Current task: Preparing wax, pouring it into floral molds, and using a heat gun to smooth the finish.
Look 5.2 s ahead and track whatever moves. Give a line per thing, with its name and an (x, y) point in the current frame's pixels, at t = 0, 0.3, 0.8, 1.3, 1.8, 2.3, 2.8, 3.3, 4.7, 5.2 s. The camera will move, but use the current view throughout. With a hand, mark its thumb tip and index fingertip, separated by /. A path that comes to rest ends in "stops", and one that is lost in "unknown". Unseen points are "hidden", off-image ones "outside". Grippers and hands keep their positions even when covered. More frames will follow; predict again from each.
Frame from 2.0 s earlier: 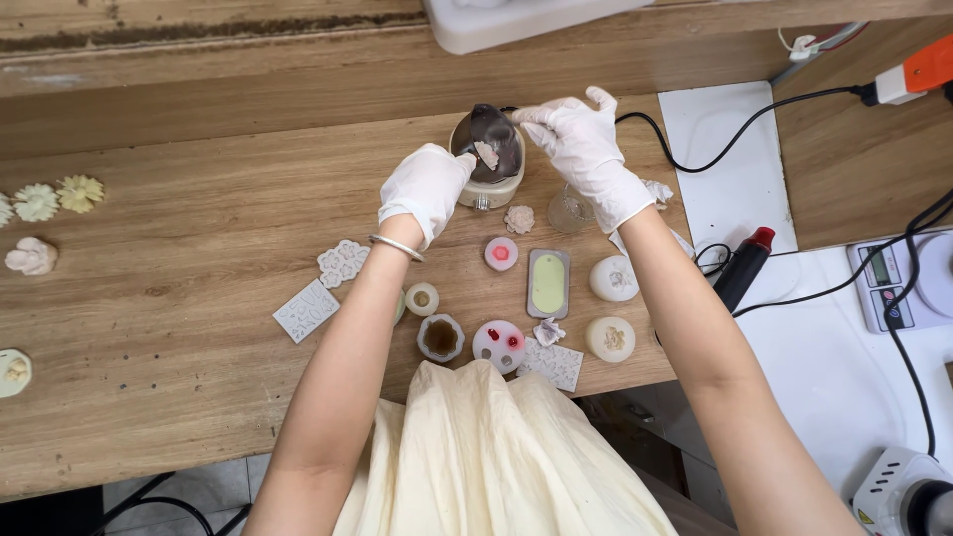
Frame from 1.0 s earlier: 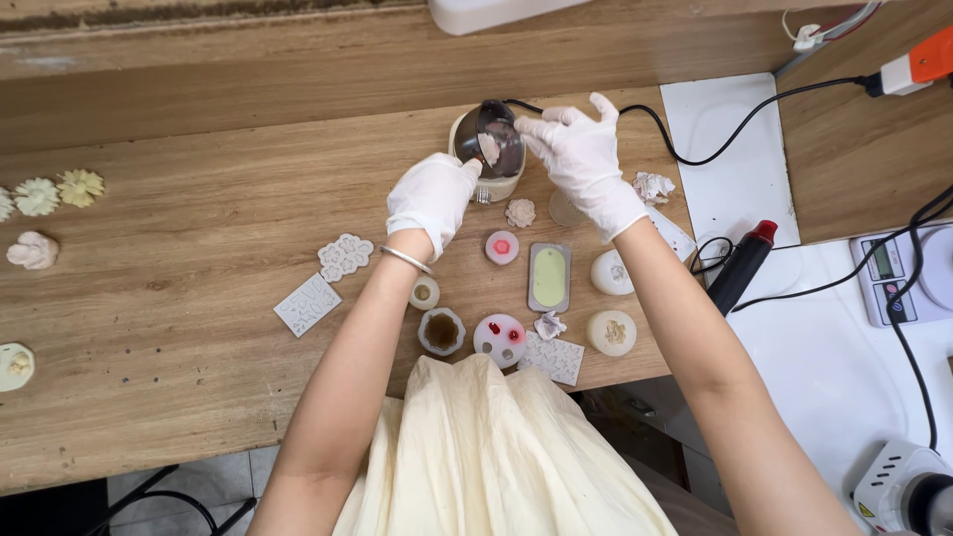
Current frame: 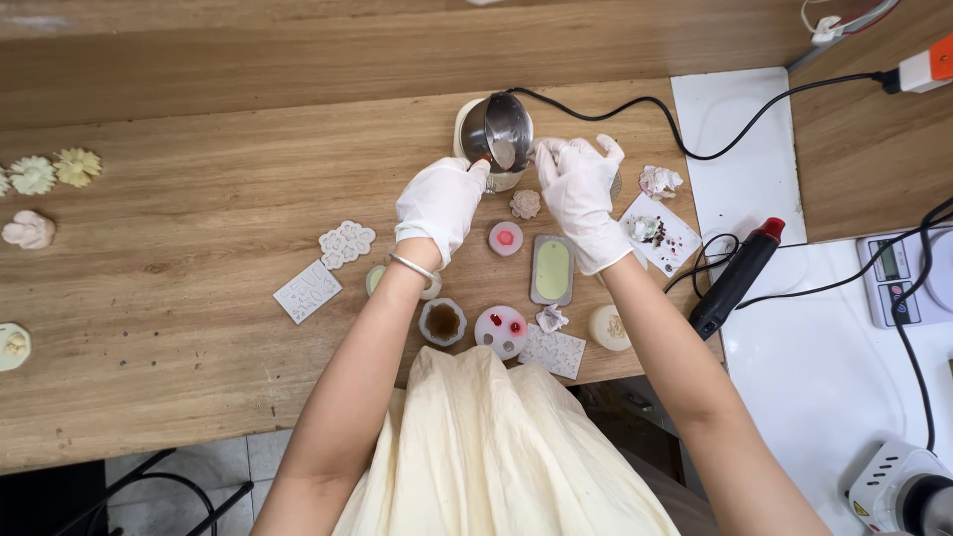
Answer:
small metal pan with wooden handle: (497, 136) (496, 138) (499, 134) (497, 135) (497, 133) (499, 134) (487, 131) (481, 126) (487, 135) (489, 141)
metal spoon: (518, 153) (518, 129) (520, 149) (516, 133) (522, 139) (527, 130) (493, 130) (478, 122) (493, 133) (495, 137)
pale pink wax flower: (500, 153) (500, 144) (499, 150) (507, 132) (496, 157) (494, 144) (488, 142) (492, 141) (489, 143) (487, 148)
left hand: (487, 163)/(472, 194) (486, 163)/(474, 194) (487, 165)/(479, 182) (475, 168)/(468, 180) (471, 167)/(463, 180) (471, 170)/(469, 183) (469, 171)/(468, 185) (474, 171)/(472, 194) (479, 178)/(472, 200) (480, 181)/(474, 206)
right hand: (539, 152)/(537, 152) (540, 143)/(531, 122) (541, 144)/(542, 140) (531, 145)/(528, 130) (547, 138)/(549, 131) (539, 141)/(540, 129) (507, 132)/(508, 125) (498, 119)/(493, 110) (494, 112)/(504, 112) (492, 123)/(501, 119)

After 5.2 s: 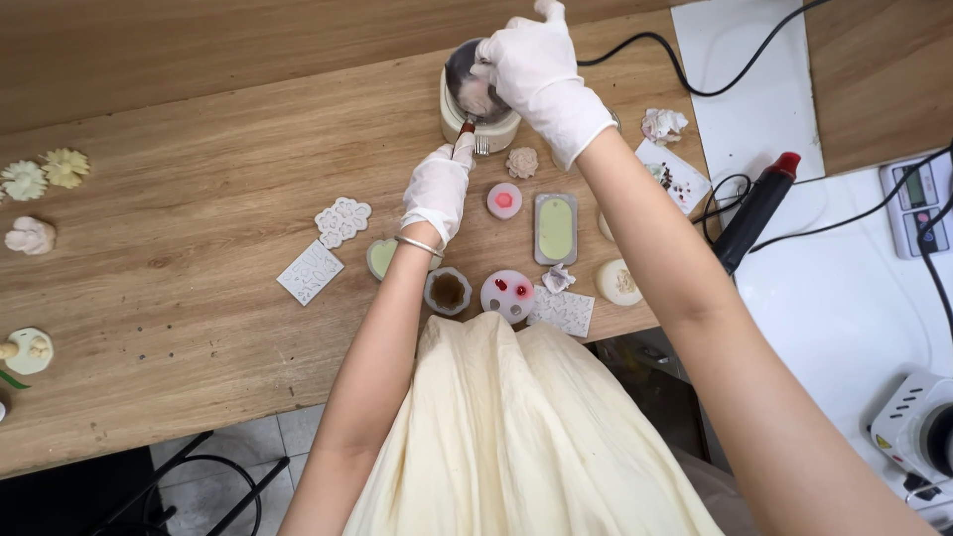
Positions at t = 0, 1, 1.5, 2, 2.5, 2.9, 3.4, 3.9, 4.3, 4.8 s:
metal spoon: (482, 85) (479, 76) (475, 73) (479, 79) (478, 80) (496, 62) (501, 60) (505, 86) (500, 72) (502, 74)
right hand: (477, 69)/(487, 64) (499, 47)/(519, 27) (490, 59)/(497, 58) (479, 57)/(491, 56) (480, 60)/(492, 59) (511, 47)/(504, 45) (521, 57)/(517, 52) (535, 68)/(538, 84) (520, 76)/(517, 68) (517, 80)/(514, 64)

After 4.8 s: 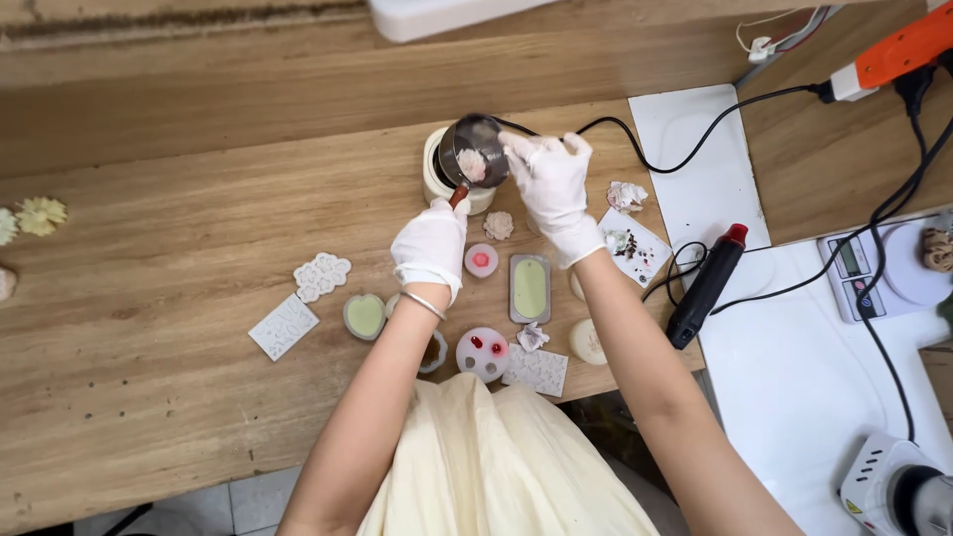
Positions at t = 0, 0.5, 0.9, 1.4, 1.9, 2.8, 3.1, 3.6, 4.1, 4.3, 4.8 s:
small metal pan with wooden handle: (474, 155) (472, 156) (473, 153) (468, 160) (467, 158) (458, 164) (459, 164) (456, 165) (461, 168) (456, 178) (457, 182)
metal spoon: (494, 152) (494, 158) (501, 164) (493, 166) (487, 167) (470, 159) (467, 154) (463, 163) (464, 167) (455, 175) (456, 180)
pale pink wax flower: (471, 164) (469, 165) (468, 161) (465, 167) (465, 168) (461, 168) (464, 167) (462, 178) (462, 179) (456, 187) (457, 191)
right hand: (508, 157)/(505, 144) (517, 163)/(513, 149) (519, 167)/(515, 165) (504, 180)/(503, 173) (497, 183)/(492, 171) (483, 162)/(489, 166) (479, 154)/(485, 155) (466, 149)/(472, 145) (465, 150)/(479, 149) (464, 160)/(476, 159) (463, 167)/(477, 168)

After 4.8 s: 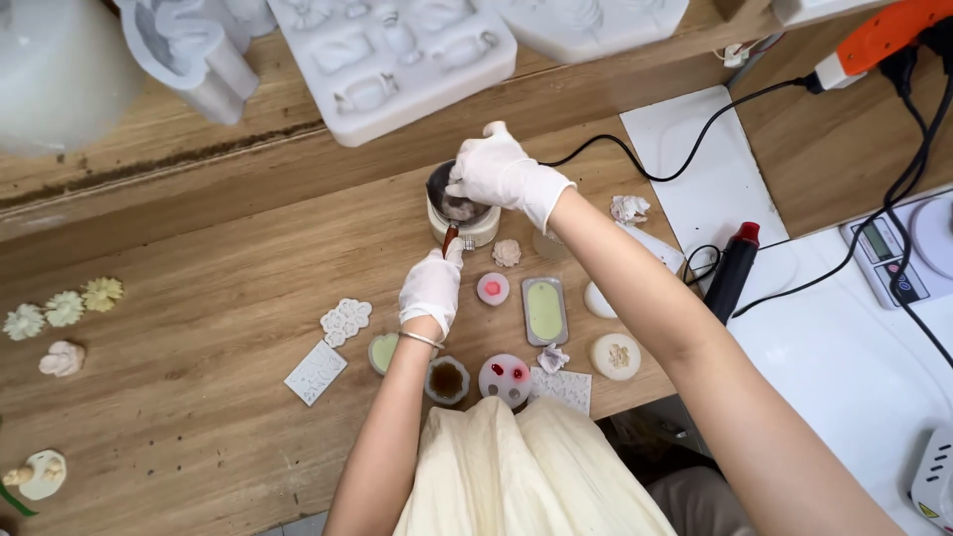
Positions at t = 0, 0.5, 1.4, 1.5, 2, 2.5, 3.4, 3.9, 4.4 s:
small metal pan with wooden handle: (457, 198) (456, 184) (456, 184) (456, 184) (456, 184) (457, 182) (439, 232) (443, 219) (443, 219)
metal spoon: (456, 197) (488, 151) (464, 174) (464, 174) (464, 174) (463, 179) (447, 229) (452, 222) (452, 222)
pale pink wax flower: (457, 207) (454, 183) (454, 183) (454, 183) (454, 183) (450, 189) (436, 238) (439, 224) (439, 224)
cream electric wax warmer: (465, 228) (465, 228) (465, 228) (465, 228) (465, 228) (450, 203) (444, 250) (448, 237) (448, 237)
black heat gun with red nozzle: (731, 274) (731, 274) (731, 274) (731, 274) (731, 274) (731, 274) (731, 274) (731, 274) (739, 238)
left hand: (458, 235)/(446, 259) (429, 216)/(437, 249) (393, 170)/(399, 152) (402, 165)/(408, 149) (414, 144)/(416, 135) (402, 194)/(429, 158) (398, 239)/(422, 204) (379, 243)/(384, 210) (331, 360)/(337, 329)
right hand: (453, 186)/(468, 185) (502, 137)/(507, 144) (600, 301)/(601, 292) (613, 312)/(616, 305) (587, 348)/(592, 337) (537, 310)/(542, 297) (482, 273)/(477, 237) (543, 267)/(532, 263) (713, 244)/(755, 245)

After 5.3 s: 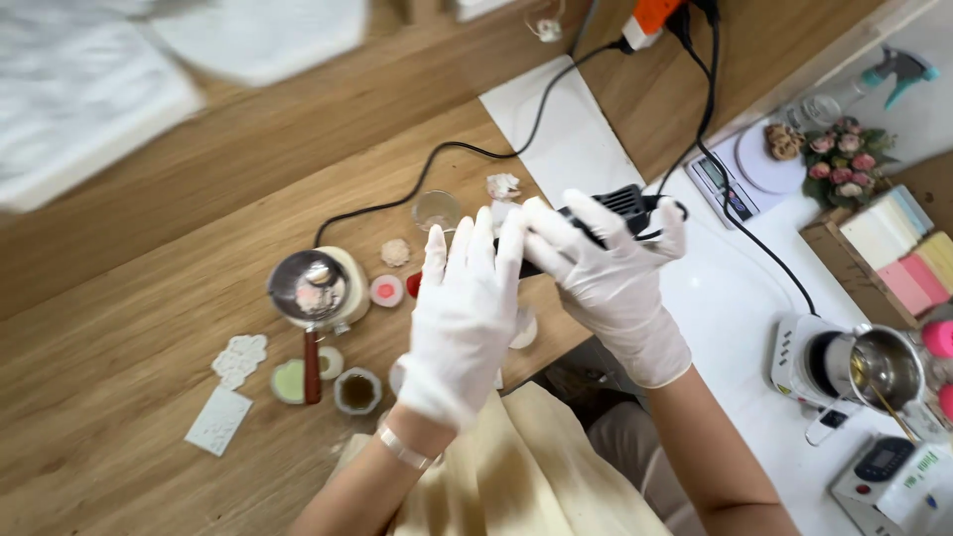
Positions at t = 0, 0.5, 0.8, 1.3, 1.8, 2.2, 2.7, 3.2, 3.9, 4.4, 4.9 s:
black heat gun with red nozzle: (543, 241) (452, 274) (406, 248) (322, 253) (314, 246) (314, 245) (317, 244) stops
left hand: (533, 300)/(519, 219) (468, 317)/(432, 276) (377, 332)/(341, 303) (269, 470)/(266, 458) (245, 469)/(248, 461) (239, 477)/(241, 471) (235, 480)/(239, 476) stops
right hand: (567, 231)/(527, 219) (481, 248)/(454, 226) (431, 218)/(415, 207) (322, 235)/(317, 197) (306, 239)/(300, 202) (306, 239)/(300, 203) (306, 242)/(301, 204) (310, 240)/(302, 201) (315, 238)/(308, 197) stops

